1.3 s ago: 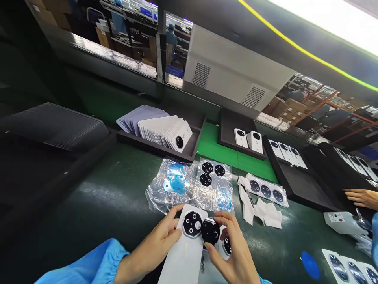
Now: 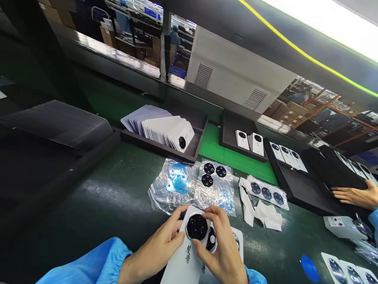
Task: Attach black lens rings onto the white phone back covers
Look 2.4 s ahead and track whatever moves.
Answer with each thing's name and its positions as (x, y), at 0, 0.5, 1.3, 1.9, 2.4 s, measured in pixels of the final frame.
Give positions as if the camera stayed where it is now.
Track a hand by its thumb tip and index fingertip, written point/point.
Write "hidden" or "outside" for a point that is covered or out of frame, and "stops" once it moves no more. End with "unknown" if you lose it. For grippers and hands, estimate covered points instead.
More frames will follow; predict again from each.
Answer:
white phone back cover: (187, 256) (185, 258) (185, 258) (183, 259) (178, 266)
black lens ring: (197, 227) (196, 227) (196, 228) (195, 228) (192, 234)
left hand: (195, 230)/(192, 209) (192, 231)/(191, 208) (192, 230)/(192, 208) (189, 218)/(192, 209) (191, 221)/(191, 216)
right hand: (200, 237)/(201, 218) (200, 236)/(198, 216) (201, 237)/(197, 217) (200, 237)/(197, 218) (195, 239)/(196, 224)

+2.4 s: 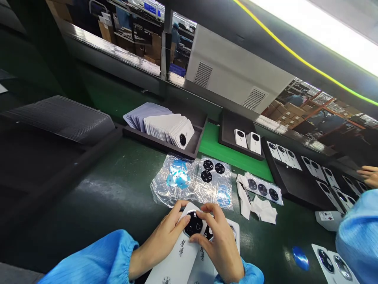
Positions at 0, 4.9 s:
white phone back cover: (180, 252) (186, 232)
left hand: (192, 212)/(191, 208) (189, 226)/(186, 204)
right hand: (195, 229)/(197, 215) (202, 220)/(198, 206)

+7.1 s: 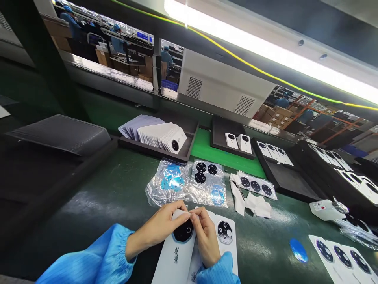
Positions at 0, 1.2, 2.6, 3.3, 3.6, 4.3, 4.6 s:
white phone back cover: (177, 254) (215, 260) (183, 258) (181, 249) (180, 252) (183, 252) (180, 249)
black lens ring: (183, 229) (219, 228) (185, 233) (194, 222) stops
left hand: (192, 212)/(184, 219) (184, 247)/(194, 256) (197, 219)/(187, 220) (198, 234)/(195, 204) (200, 234)/(196, 205) (203, 223)/(196, 205) (201, 225)/(195, 203)
right hand: (194, 211)/(187, 217) (216, 208)/(209, 205) (195, 226)/(190, 231) (207, 218)/(203, 234) (204, 219)/(202, 236) (204, 219)/(201, 232) (196, 225)/(197, 225)

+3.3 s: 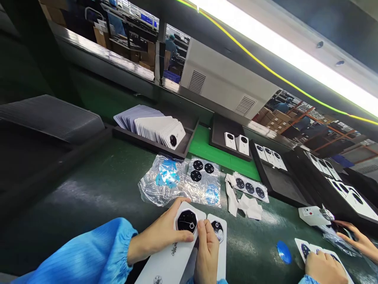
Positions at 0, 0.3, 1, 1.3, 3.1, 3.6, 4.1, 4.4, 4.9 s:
white phone back cover: (172, 249) (170, 252) (173, 252) (171, 249) (184, 221) (185, 131) (173, 132) (173, 134) (172, 135)
black lens ring: (187, 222) (186, 223) (187, 223) (187, 220) (184, 200) (175, 137) (174, 139) stops
white phone back cover: (191, 264) (191, 264) (191, 264) (191, 264) (191, 264) (191, 264) (191, 264) (191, 264) (187, 274)
left hand: (190, 234)/(189, 202) (193, 234)/(190, 204) (196, 225)/(190, 204) (195, 227)/(190, 202) (184, 196)/(184, 191) (178, 134)/(182, 132) (184, 139)/(182, 133) (181, 146)/(184, 143) (183, 242)/(193, 218)
right hand: (201, 219)/(195, 234) (198, 220)/(194, 235) (197, 219)/(193, 232) (189, 225)/(189, 224) unknown

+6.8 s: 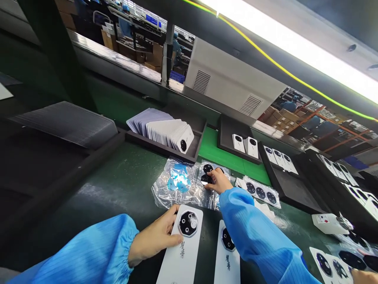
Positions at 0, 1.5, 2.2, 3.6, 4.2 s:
white phone back cover: (182, 250) (213, 209) (212, 208) (212, 210) (213, 214)
black lens ring: (207, 181) (241, 213) (238, 213) (237, 213) (228, 211)
left hand: (187, 241)/(189, 215) (205, 211)/(206, 192) (204, 211)/(206, 192) (206, 212)/(206, 192) (206, 213)/(207, 193)
right hand: (203, 181)/(205, 175) (242, 215)/(239, 207) (240, 214)/(237, 207) (239, 213)/(236, 207) (229, 215)/(230, 203)

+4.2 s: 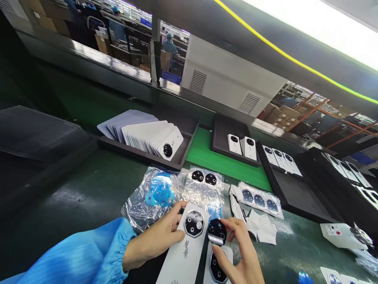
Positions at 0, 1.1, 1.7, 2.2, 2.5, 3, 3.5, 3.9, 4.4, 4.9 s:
white phone back cover: (185, 250) (180, 263) (181, 263) (180, 264) (180, 266) (173, 267) (170, 269) (169, 264) stops
black lens ring: (217, 232) (192, 234) (191, 233) (191, 234) (191, 235) (187, 236) (186, 237) (185, 232) stops
left hand: (186, 239)/(193, 207) (185, 247)/(191, 216) (187, 247)/(192, 215) (189, 246)/(192, 218) (191, 244)/(193, 218) (186, 225)/(189, 219) (186, 226)/(188, 222) (183, 219)/(185, 215) (192, 229)/(188, 215) (188, 242)/(187, 211)
right hand: (218, 237)/(218, 221) (195, 244)/(192, 223) (196, 243)/(192, 223) (196, 244)/(191, 226) (197, 246)/(192, 229) (188, 244)/(189, 226) (180, 251)/(190, 229) (197, 235)/(197, 216) stops

